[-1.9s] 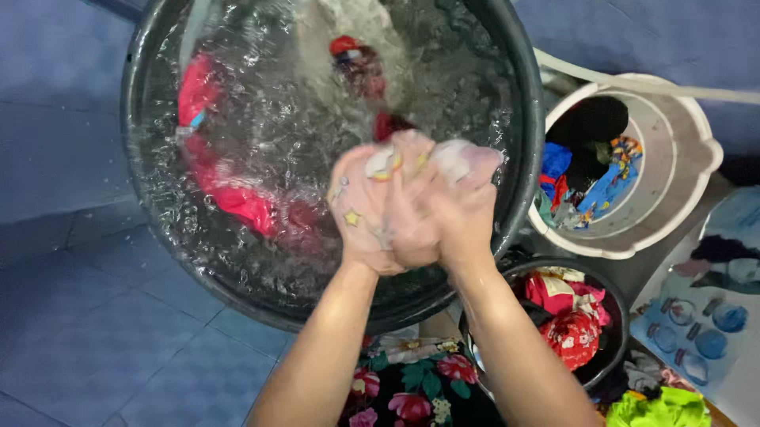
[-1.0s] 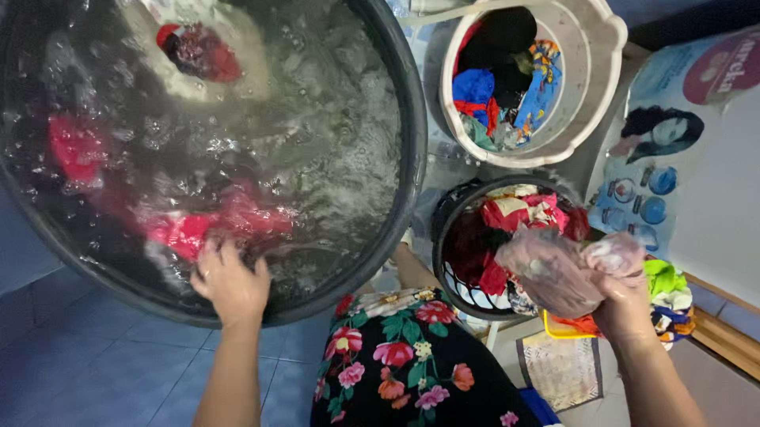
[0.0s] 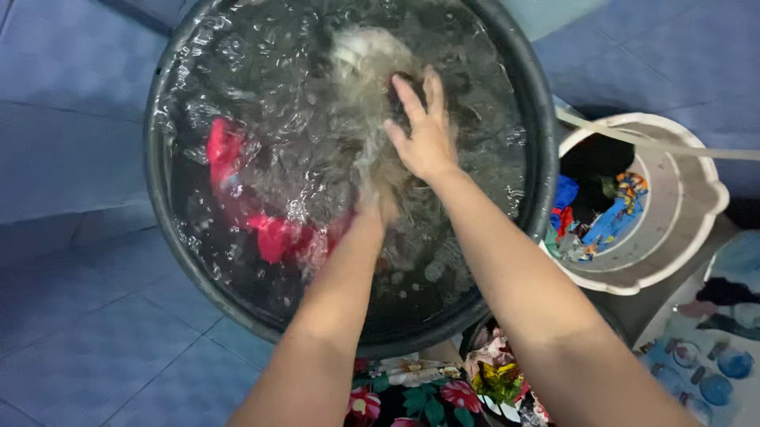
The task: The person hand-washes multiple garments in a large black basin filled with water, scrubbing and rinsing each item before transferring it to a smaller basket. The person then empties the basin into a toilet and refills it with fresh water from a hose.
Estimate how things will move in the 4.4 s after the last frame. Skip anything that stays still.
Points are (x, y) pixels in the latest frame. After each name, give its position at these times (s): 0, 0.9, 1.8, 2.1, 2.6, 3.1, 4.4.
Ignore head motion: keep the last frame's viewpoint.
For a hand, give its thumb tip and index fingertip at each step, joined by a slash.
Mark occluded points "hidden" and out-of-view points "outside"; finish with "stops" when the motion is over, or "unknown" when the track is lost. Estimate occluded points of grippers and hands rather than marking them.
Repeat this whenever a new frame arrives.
bunch of dark checked, red and white clothes: (382, 101) (373, 195) (358, 206) (367, 211) (367, 214) (352, 244) (501, 262)
left hand: (400, 176)/(393, 157) (358, 194)/(356, 167) (274, 113)/(266, 118) (305, 142)/(295, 124) (350, 170)/(370, 163) (328, 239)/(315, 232) (477, 253)/(497, 244)
right hand: (394, 132)/(404, 90) (396, 216)/(393, 167) (458, 230)/(457, 231) (452, 206)/(455, 181) (389, 195)/(387, 190) (367, 279)/(365, 223) (550, 276)/(564, 238)

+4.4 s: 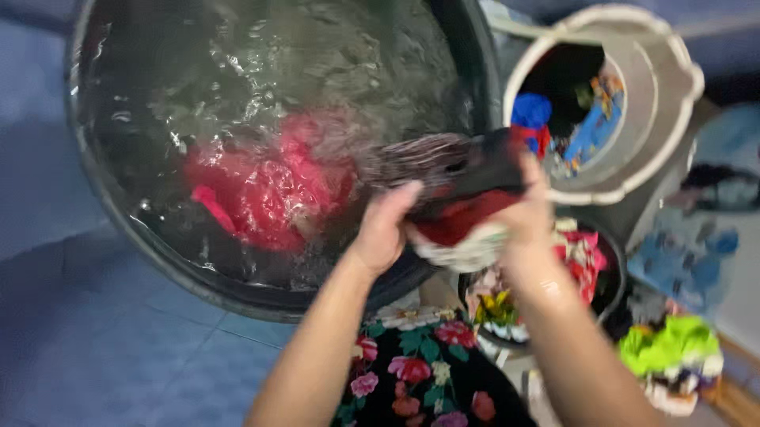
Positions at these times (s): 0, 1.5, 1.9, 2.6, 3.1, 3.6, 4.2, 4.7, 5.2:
bunch of dark checked, red and white clothes: (457, 196) (512, 258) stops
crimson garment with blue stripe: (275, 190) (350, 216) (332, 184) (539, 208) (577, 256) stops
small red and black garment: hidden (469, 234) (469, 234) (469, 234) (469, 234) (469, 234) (611, 256) (576, 241) (545, 228)
left hand: (408, 189)/(431, 176) (350, 255)/(335, 207) (280, 171)/(313, 164) (533, 191)/(519, 151) (528, 135)/(532, 133) (523, 150)/(514, 145) (524, 147)/(516, 144) stops
right hand: (485, 196)/(495, 155) (416, 140)/(388, 131) (277, 244)/(273, 217) (624, 181)/(598, 192) (583, 284)/(578, 282) (471, 247)/(474, 242) (556, 273)/(594, 260) (543, 235)/(550, 230) (500, 280)/(494, 260)

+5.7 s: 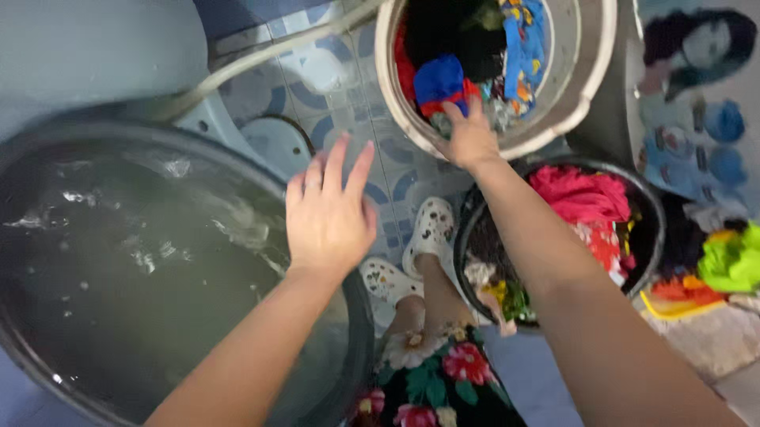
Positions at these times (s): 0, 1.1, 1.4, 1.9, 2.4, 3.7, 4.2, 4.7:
bunch of blue, red, green and black clothes: (444, 83) (444, 85) (464, 78) (315, 195) outside (120, 264) stops
bunch of black, red and orange clothes: hidden hidden (441, 30) (441, 30) (441, 30) (441, 30) (425, 40) (437, 59)
left hand: (360, 200)/(365, 144) (351, 222)/(356, 211) (368, 184)/(370, 164) (367, 200)/(364, 187) (358, 211)/(352, 200) (361, 192)/(361, 180) unknown
right hand: (434, 147)/(445, 104) (462, 85)/(456, 68) (465, 79)/(474, 58) (301, 218)/(308, 187) outside (445, 120)/(468, 69) (417, 68)/(441, 16) (448, 70)/(457, 51)

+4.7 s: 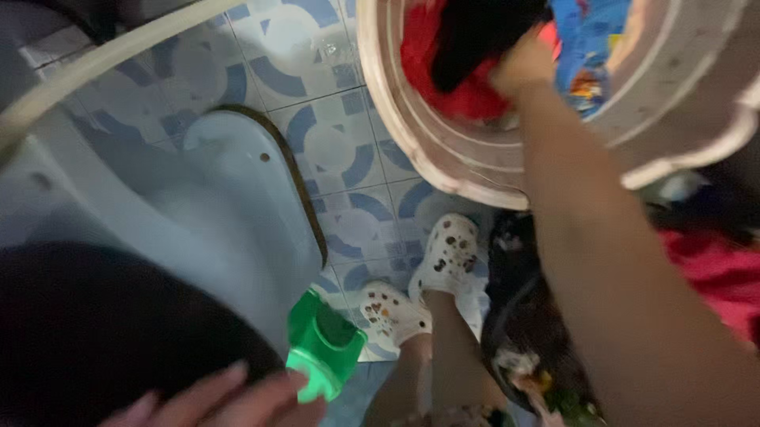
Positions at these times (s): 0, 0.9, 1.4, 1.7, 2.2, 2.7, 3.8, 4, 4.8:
bunch of black, red and orange clothes: (475, 50) outside outside outside stops
blue cartoon-print garment: (590, 42) (590, 42) (590, 42) (590, 42) (590, 42) (562, 108) hidden hidden outside
small grey sock: (499, 119) (499, 119) (499, 119) (499, 119) (499, 119) (499, 119) outside outside (108, 422)

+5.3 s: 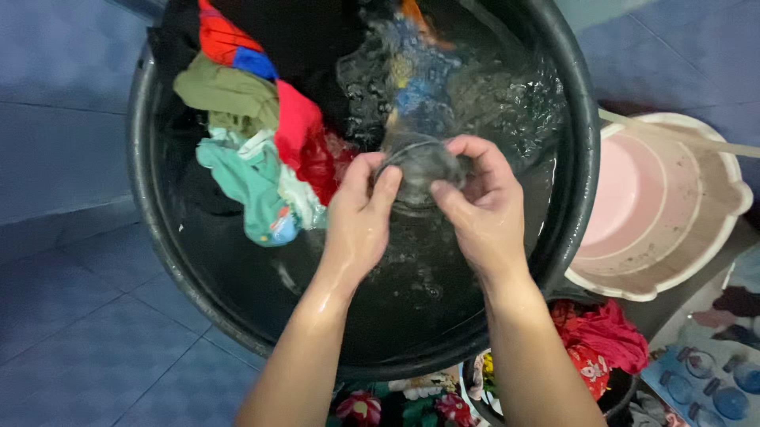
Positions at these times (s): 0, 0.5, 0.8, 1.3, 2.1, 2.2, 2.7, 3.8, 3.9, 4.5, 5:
blue cartoon-print garment: (418, 83) (418, 83) (418, 83) (418, 83) (418, 83) (418, 83) (418, 83) (476, 208) (447, 239) (470, 270) (638, 394)
small grey sock: (418, 172) (421, 199) (442, 192) (389, 217) (405, 244) hidden hidden hidden hidden hidden hidden
left hand: (391, 175)/(393, 169) (398, 195)/(401, 166) (449, 215)/(438, 175) (356, 251)/(358, 216) (401, 215)/(418, 207) (409, 209)/(421, 200) (412, 185)/(406, 165) (441, 291)/(434, 271) (438, 263)/(418, 230) (474, 252)/(479, 247) (591, 286)/(563, 229)
right hand: (434, 184)/(447, 149) (457, 202)/(449, 173) (457, 178)/(468, 160) (456, 225)/(426, 190) (405, 181)/(410, 195) (412, 181)/(416, 195) (430, 176)/(439, 169) (508, 204)/(505, 199) (471, 213)/(488, 191) (507, 258)/(456, 250) outside/(672, 389)

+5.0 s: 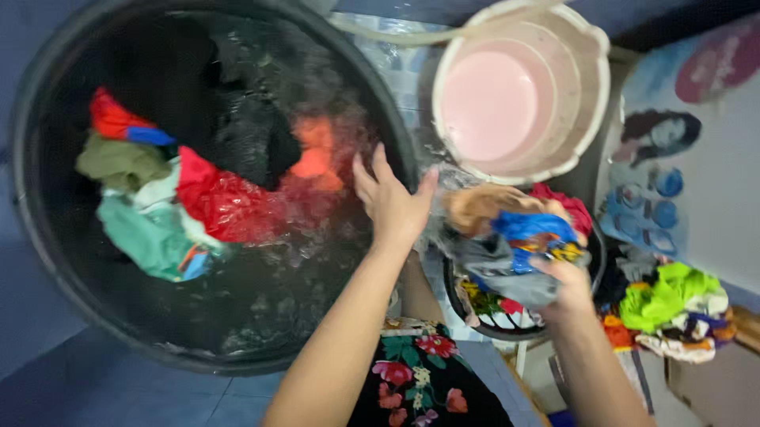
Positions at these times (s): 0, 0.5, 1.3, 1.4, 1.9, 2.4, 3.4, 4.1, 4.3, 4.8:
bunch of black, red and orange clothes: (237, 166) (237, 166) (237, 166) (237, 166) (237, 166) (282, 178) (98, 195) (294, 212) (265, 190) (180, 226)
blue cartoon-print garment: (528, 237) (610, 293) (512, 317) stops
left hand: (430, 173)/(374, 142) (426, 192)/(388, 146) (429, 192)/(392, 144) (431, 191)/(392, 143) (436, 182)/(389, 148) (322, 195)/(296, 152) (9, 158)/(38, 148) (327, 191)/(312, 170) (308, 155)/(298, 137) (77, 232)/(134, 169)
right hand: (535, 262)/(541, 218) (618, 317)/(643, 288) (579, 307)/(571, 303) (589, 295)/(579, 289) (367, 122)/(396, 85) (371, 110)/(394, 92) (363, 109)/(392, 91) (359, 110)/(383, 68) (314, 175)/(302, 137) (125, 312)/(156, 216)

